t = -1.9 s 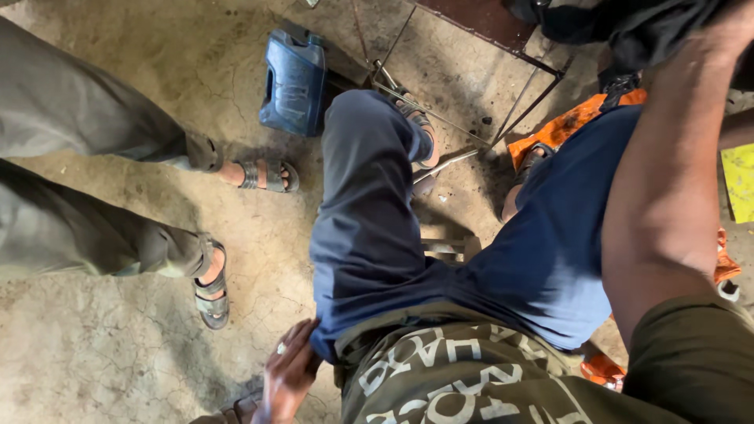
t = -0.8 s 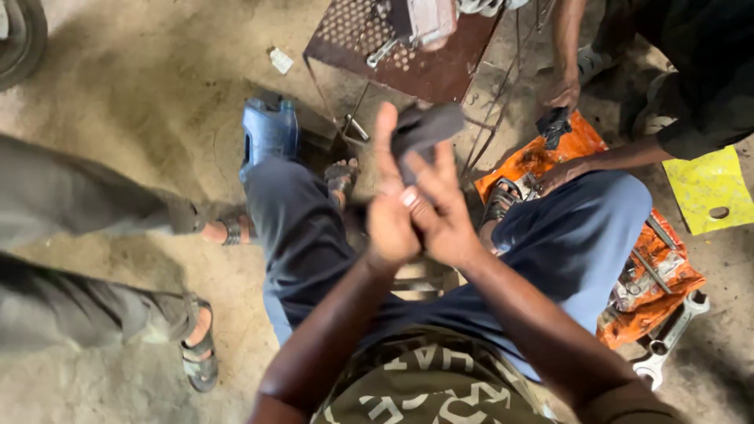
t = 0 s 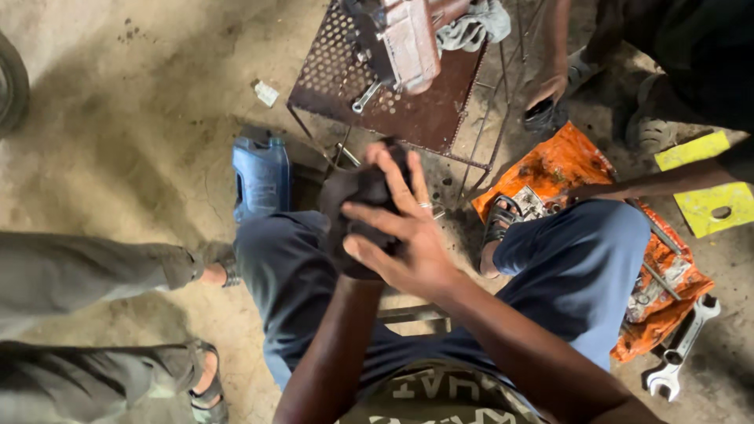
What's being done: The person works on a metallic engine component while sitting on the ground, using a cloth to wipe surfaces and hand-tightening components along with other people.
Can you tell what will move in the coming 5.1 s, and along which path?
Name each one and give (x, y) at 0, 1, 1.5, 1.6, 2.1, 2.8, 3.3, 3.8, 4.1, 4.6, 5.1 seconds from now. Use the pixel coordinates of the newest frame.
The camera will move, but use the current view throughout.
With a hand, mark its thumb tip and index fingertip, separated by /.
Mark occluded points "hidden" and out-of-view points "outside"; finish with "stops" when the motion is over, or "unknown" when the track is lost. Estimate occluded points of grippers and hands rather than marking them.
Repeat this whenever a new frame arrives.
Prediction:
black cloth rag: (363, 206) (387, 189) (295, 21) (304, 18) outside (431, 27) (450, 89) (451, 105) (447, 109) (445, 111) (429, 93)
cast metal gearbox housing: (410, 38) (410, 38) (410, 38) (385, 38) (421, 33) (450, 54) (450, 76) (465, 83) (447, 123) (443, 127) (428, 103)
short dark threaded shaft: hidden hidden hidden hidden hidden (461, 105) (453, 134) (444, 135) (445, 140) (442, 141) (436, 134)
left hand: (338, 193)/(376, 159) (383, 160)/(385, 133) outside outside outside (437, 22)/(430, 3) (446, 97)/(455, 63) (450, 120)/(457, 90) (451, 117)/(451, 98) (448, 125)/(455, 99) (455, 90)/(453, 71)
right hand: (356, 240)/(361, 215) (405, 217)/(393, 200) (490, 60)/(485, 60) (481, 57)/(477, 60) (493, 33)/(455, 63) (500, 50)/(451, 71) (466, 121)/(456, 136) (445, 137)/(446, 151) (448, 144)/(456, 153) (450, 149)/(461, 133) (449, 124)/(441, 157)

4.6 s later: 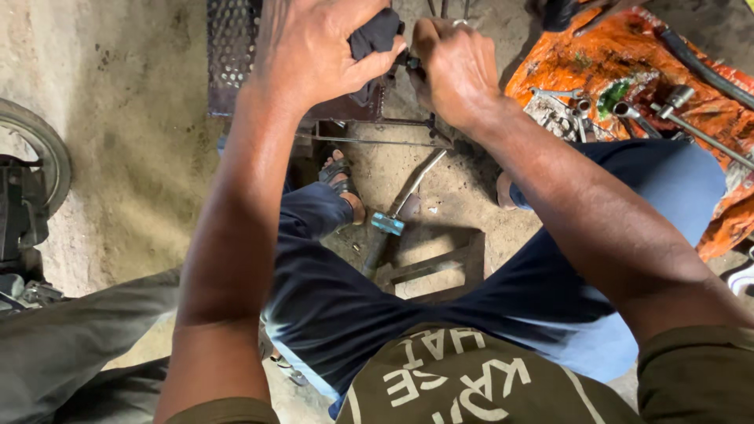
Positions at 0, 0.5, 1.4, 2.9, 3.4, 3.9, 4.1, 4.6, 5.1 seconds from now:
black cloth rag: (375, 35) (321, 36) (286, 69) (287, 68) (286, 68) (288, 75) stops
cast metal gearbox housing: (368, 65) (368, 25) outside outside outside outside stops
short dark threaded shaft: (409, 60) (401, 54) (403, 53) (401, 41) (391, 41) (397, 47) (396, 47) (401, 42) (406, 45)
left hand: (387, 50)/(379, 14) (355, 13)/outside (308, 54)/(254, 7) (306, 49)/(277, 35) (304, 52)/(276, 36) (305, 51)/(278, 40) stops
right hand: (424, 65)/(427, 41) (408, 35)/(420, 78) (411, 40)/(421, 80) (403, 24)/(417, 65) (399, 50)/(422, 41) (403, 56)/(419, 43) (411, 56)/(421, 56) (419, 53)/(418, 58) (415, 45)/(424, 72)

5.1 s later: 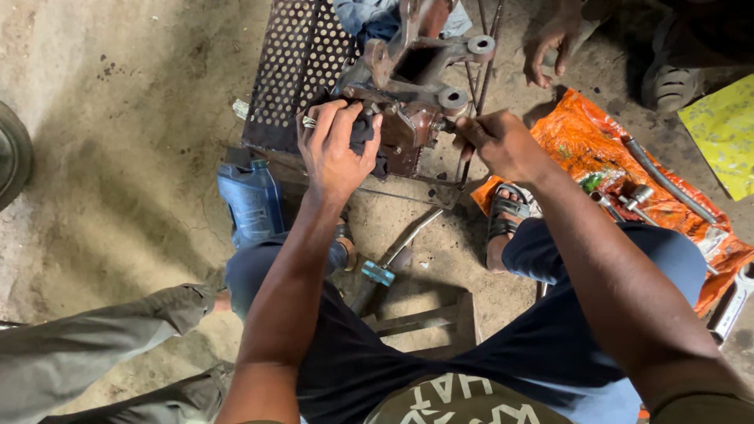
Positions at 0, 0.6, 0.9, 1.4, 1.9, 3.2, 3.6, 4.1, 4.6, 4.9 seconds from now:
right hand: (459, 127)/(459, 149) (452, 128)/(449, 149) (447, 138)/(454, 134) (458, 134)/(455, 134) (448, 140)/(452, 128) (453, 137)/(463, 128) (461, 118)/(461, 153) (457, 111)/(460, 138) (459, 120)/(466, 123) (456, 123)/(465, 123)

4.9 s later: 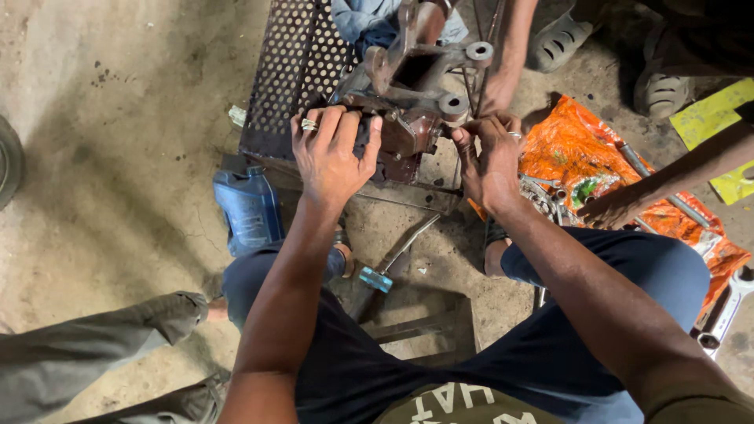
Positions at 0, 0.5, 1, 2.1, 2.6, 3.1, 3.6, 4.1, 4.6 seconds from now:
right hand: (454, 132)/(462, 131) (457, 129)/(467, 135) (460, 121)/(463, 144) (465, 114)/(467, 128) (460, 119)/(472, 139) (452, 135)/(463, 134) (453, 136)/(465, 149) (453, 146)/(463, 134) (450, 149)/(462, 128)

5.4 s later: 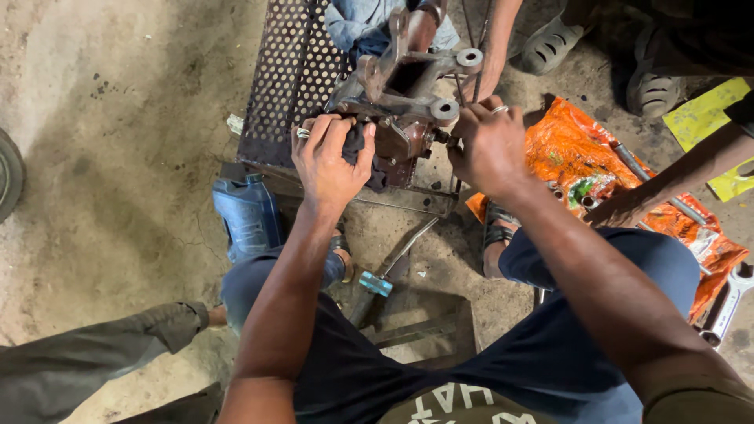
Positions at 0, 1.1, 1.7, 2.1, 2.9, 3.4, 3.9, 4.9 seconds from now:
right hand: (453, 149)/(461, 123) (445, 155)/(461, 131) (448, 147)/(458, 151) (439, 155)/(455, 136) (443, 144)/(455, 143) (446, 147)/(457, 139) (445, 139)/(454, 141) (452, 124)/(456, 139)

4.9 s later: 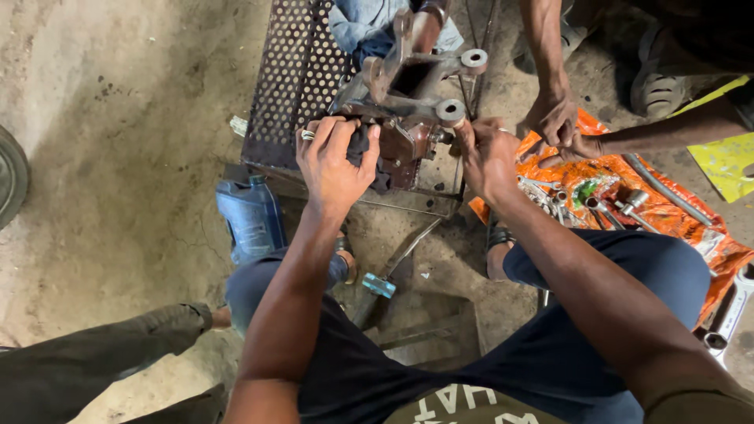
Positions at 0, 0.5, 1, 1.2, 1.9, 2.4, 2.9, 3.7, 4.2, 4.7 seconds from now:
right hand: (453, 123)/(458, 138) (459, 122)/(458, 147) (459, 129)/(466, 145) (454, 134)/(464, 143) (454, 139)/(466, 143) (456, 135)/(462, 139) (451, 142)/(463, 146) (458, 154)/(470, 131) stops

